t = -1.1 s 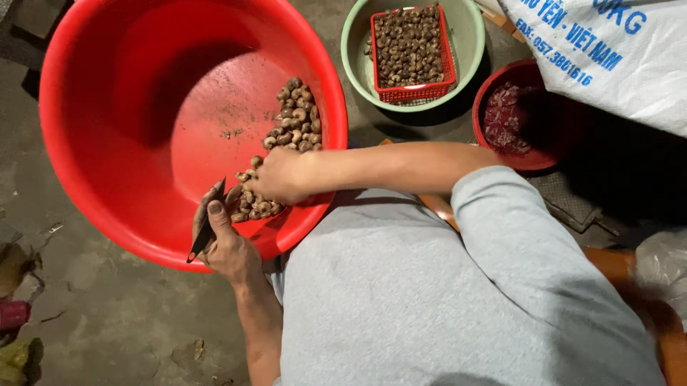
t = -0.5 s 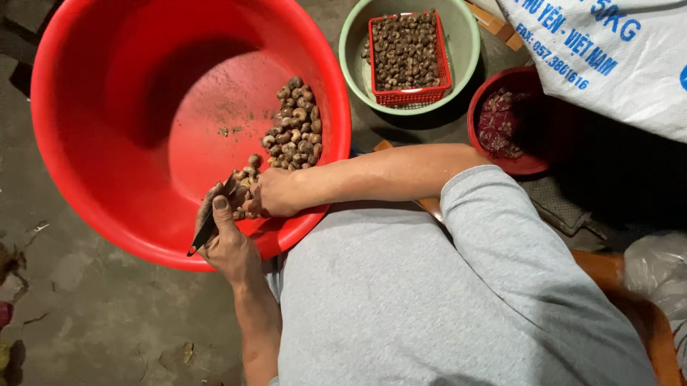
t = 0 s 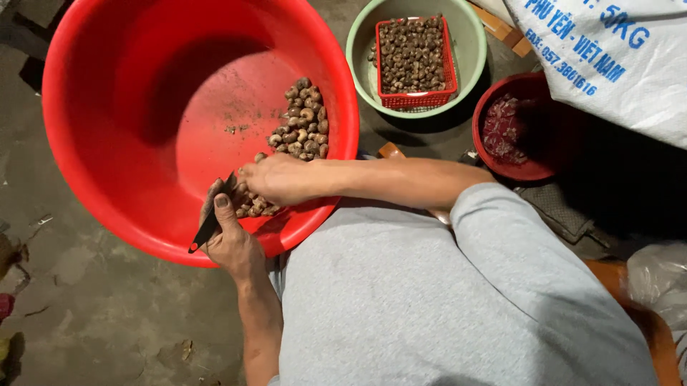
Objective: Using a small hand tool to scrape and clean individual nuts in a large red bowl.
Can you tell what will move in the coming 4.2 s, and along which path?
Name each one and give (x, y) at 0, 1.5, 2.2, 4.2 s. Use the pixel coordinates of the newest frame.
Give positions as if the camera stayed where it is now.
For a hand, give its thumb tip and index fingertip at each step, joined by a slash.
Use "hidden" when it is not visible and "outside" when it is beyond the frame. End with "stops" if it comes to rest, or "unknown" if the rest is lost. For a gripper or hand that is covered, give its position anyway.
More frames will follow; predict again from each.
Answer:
left hand: (219, 198)/(216, 186) (235, 194)/(233, 181) (234, 197)/(233, 183) (203, 207)/(204, 191)
right hand: (259, 185)/(249, 187) (257, 181)/(244, 168) (256, 183)/(240, 169) (259, 166)/(244, 159)

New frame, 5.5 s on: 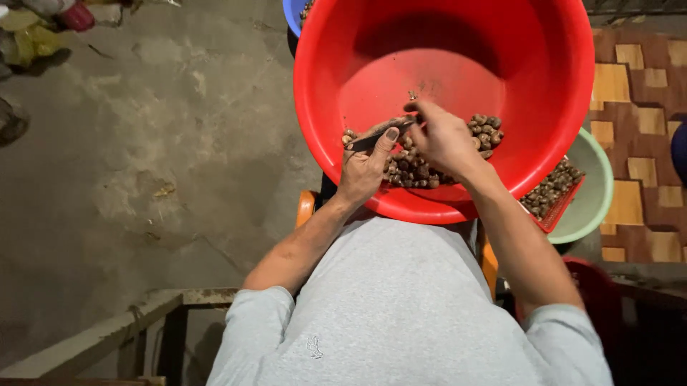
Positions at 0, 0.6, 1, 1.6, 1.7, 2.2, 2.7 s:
small black scraping knife: (378, 136) (393, 151) (394, 152) (390, 150) (391, 149) (385, 149) (375, 148)
cashew nut: hidden (425, 136) (430, 139) (430, 144) (431, 146) (454, 137) (622, 153)
left hand: (393, 130)/(401, 122) (414, 150)/(424, 137) (416, 152)/(426, 140) (414, 150)/(428, 141) (411, 148)/(421, 137) (413, 143)/(422, 133) (398, 145)/(408, 138)
right hand: (410, 127)/(408, 109) (426, 146)/(429, 128) (423, 150)/(438, 134) (424, 157)/(435, 138) (421, 161)/(432, 141) (444, 151)/(457, 130) (613, 154)/(625, 151)

